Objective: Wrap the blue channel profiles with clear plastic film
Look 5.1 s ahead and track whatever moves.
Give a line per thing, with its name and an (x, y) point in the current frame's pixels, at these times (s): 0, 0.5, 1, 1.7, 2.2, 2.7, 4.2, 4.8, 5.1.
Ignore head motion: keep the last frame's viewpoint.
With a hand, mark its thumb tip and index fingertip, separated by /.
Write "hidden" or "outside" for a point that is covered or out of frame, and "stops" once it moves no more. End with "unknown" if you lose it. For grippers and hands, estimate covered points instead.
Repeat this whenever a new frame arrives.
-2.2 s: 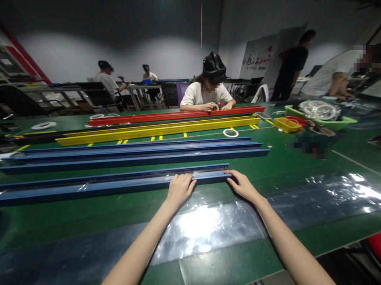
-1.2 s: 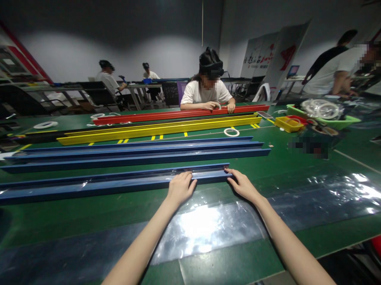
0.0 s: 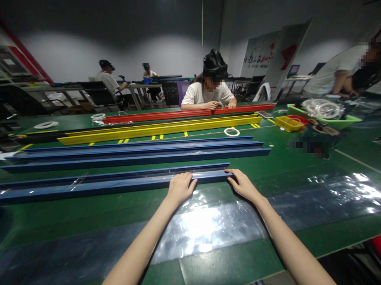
left hand: (196, 180)/(193, 179) (196, 180)/(193, 179) (196, 180)/(193, 179) (200, 189)/(194, 178) (199, 186)/(194, 179) (198, 184)/(193, 179) (193, 180)/(190, 180) (191, 180)/(186, 176) (191, 180)/(184, 180)
right hand: (229, 178)/(225, 173) (230, 178)/(225, 173) (230, 178)/(226, 173) (238, 197)/(237, 193) (229, 216)/(224, 204) (224, 216)/(219, 204) (215, 177)/(218, 178) (228, 174)/(230, 176) (233, 173)/(236, 174)

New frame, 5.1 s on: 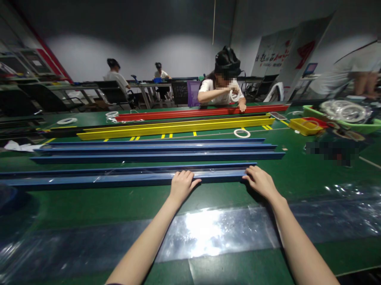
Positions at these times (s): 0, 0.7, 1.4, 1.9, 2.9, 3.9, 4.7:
blue channel profile with clear film: (127, 177) (129, 177) (129, 177) (129, 178) (126, 177) (129, 176) (149, 176)
right hand: (244, 176)/(246, 177) (244, 175)/(246, 177) (244, 175)/(246, 177) (243, 176)/(246, 177) (243, 176)/(246, 177) (208, 179)/(207, 180) (237, 175)/(236, 176)

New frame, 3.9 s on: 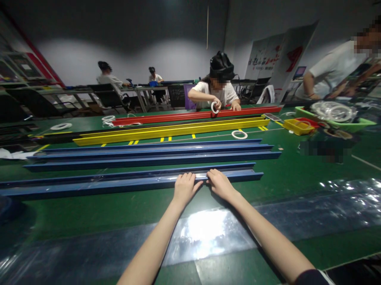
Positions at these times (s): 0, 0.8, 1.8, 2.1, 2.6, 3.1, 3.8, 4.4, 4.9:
blue channel profile with clear film: (131, 180) (151, 180) stops
right hand: (209, 181)/(208, 181) (238, 175)/(236, 176) (241, 175)/(240, 175) (241, 175)/(240, 175) (241, 175)/(240, 175) (241, 175)/(240, 175) (241, 175)/(240, 175) (241, 175)/(239, 174) (207, 182)/(205, 178)

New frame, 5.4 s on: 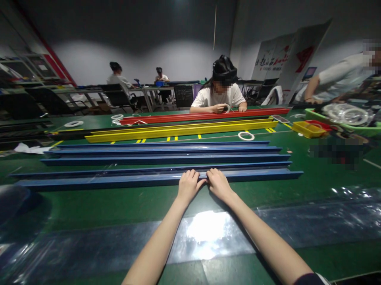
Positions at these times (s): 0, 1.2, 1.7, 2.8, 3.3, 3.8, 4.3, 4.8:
blue channel profile with clear film: (158, 177) (182, 177) (183, 177) (184, 177) (189, 178) (191, 178) (193, 177) (195, 177)
left hand: (205, 180)/(199, 178) (206, 180)/(198, 181) (206, 181)/(197, 182) (204, 181)/(198, 181) (195, 181)/(195, 176) (180, 182)/(176, 179) (177, 182)/(170, 183) (178, 183)/(170, 183)
right hand: (209, 180)/(207, 179) (244, 180)/(241, 179) (244, 180)/(242, 180) (220, 182)/(218, 177) (210, 180)/(205, 181) stops

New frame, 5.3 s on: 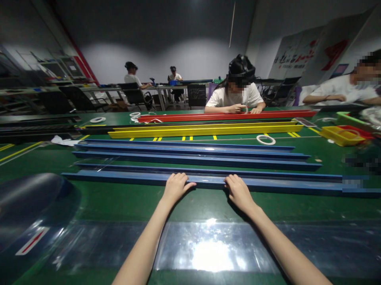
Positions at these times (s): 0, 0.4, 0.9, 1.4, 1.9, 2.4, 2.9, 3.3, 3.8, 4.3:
blue channel profile with clear film: (213, 180) (214, 180) (213, 180) (221, 181) (233, 181) (234, 181) (234, 181) (234, 181) (235, 182) (239, 182)
right hand: (229, 185)/(225, 186) (228, 184)/(225, 186) (228, 184)/(226, 185) (238, 185)/(234, 186) (256, 187)/(250, 185) (255, 187)/(250, 185) (254, 186)/(250, 185) (244, 187)/(244, 183) (211, 185)/(212, 181) (216, 184)/(216, 183)

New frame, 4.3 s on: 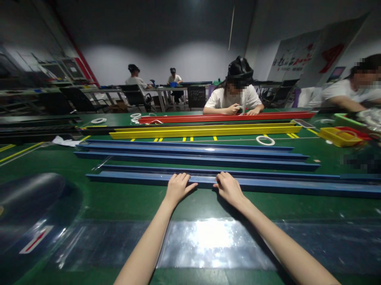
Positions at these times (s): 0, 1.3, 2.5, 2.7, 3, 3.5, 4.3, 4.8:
blue channel profile with clear film: (239, 182) (245, 182) (248, 184) (249, 185) (249, 187) (246, 189) stops
left hand: (197, 184)/(190, 180) (194, 183)/(187, 181) (176, 184)/(174, 180) (176, 185)/(173, 182) (179, 188)/(175, 186) (180, 189)/(176, 188) (181, 189)/(177, 180) (180, 189)/(174, 177)
right hand: (216, 184)/(217, 183) (226, 185)/(227, 186) (226, 185)/(227, 185) (226, 186)/(227, 186) (230, 188)/(232, 189) (233, 190)/(234, 190) (205, 192)/(206, 188) (204, 190)/(205, 190)

